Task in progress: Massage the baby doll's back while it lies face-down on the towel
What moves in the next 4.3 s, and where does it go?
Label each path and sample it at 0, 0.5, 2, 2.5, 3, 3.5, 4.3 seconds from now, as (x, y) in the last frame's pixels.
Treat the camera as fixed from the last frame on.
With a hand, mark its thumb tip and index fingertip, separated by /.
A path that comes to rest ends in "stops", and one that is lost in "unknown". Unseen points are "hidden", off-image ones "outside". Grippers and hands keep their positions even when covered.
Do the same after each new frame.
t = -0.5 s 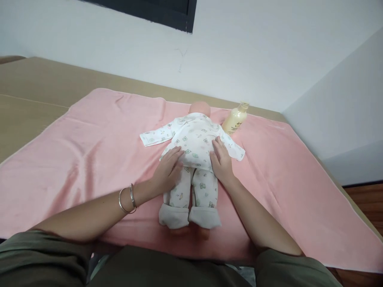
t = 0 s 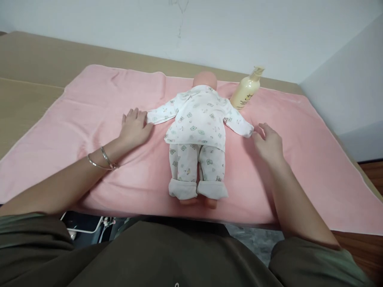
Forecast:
baby doll in white printed pajamas: (199, 137) (199, 137) (200, 140) (207, 121) (202, 130) (201, 134) (203, 124)
left hand: (153, 121)/(150, 112) (159, 113)/(155, 100) (165, 85)/(151, 79) unknown
right hand: (251, 131)/(255, 123) (244, 132)/(245, 133) (200, 114)/(206, 109) (218, 99)/(212, 100) (207, 112)/(204, 112) (204, 107)/(206, 112) (251, 66)/(242, 75)

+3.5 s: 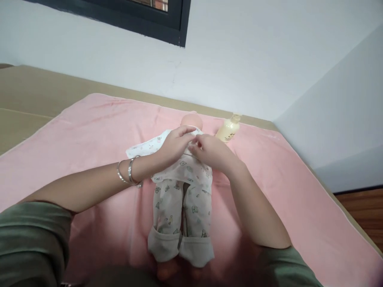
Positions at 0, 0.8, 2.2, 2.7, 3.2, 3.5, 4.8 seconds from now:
baby doll in white printed pajamas: (186, 175) (184, 184) stops
left hand: (192, 135)/(198, 130) (223, 97)/(233, 109) unknown
right hand: (191, 144)/(193, 148) (230, 112)/(224, 117) unknown

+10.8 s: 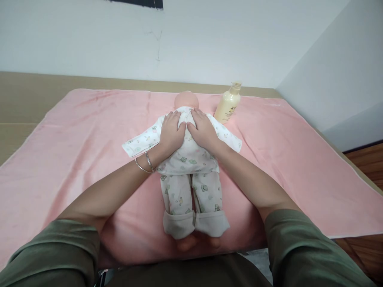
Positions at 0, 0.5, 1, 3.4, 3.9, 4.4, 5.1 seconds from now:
left hand: (183, 122)/(183, 112) (183, 123)/(183, 113) (187, 130)/(189, 118) (188, 122)/(183, 111) (186, 124)/(183, 113) stops

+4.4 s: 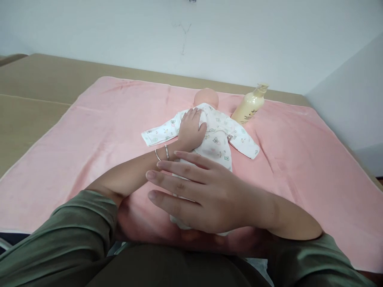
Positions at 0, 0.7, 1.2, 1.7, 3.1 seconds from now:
right hand: (173, 205)/(152, 201) (181, 184)/(189, 189) unknown

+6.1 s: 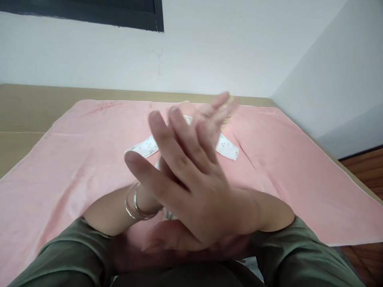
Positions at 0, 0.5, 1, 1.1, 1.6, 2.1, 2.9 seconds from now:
right hand: (133, 243)/(125, 157) (189, 121)/(173, 73) (181, 129)/(175, 119) (182, 129)/(177, 119) (179, 128)/(176, 121) (184, 133)/(182, 123) (182, 137)/(176, 126)

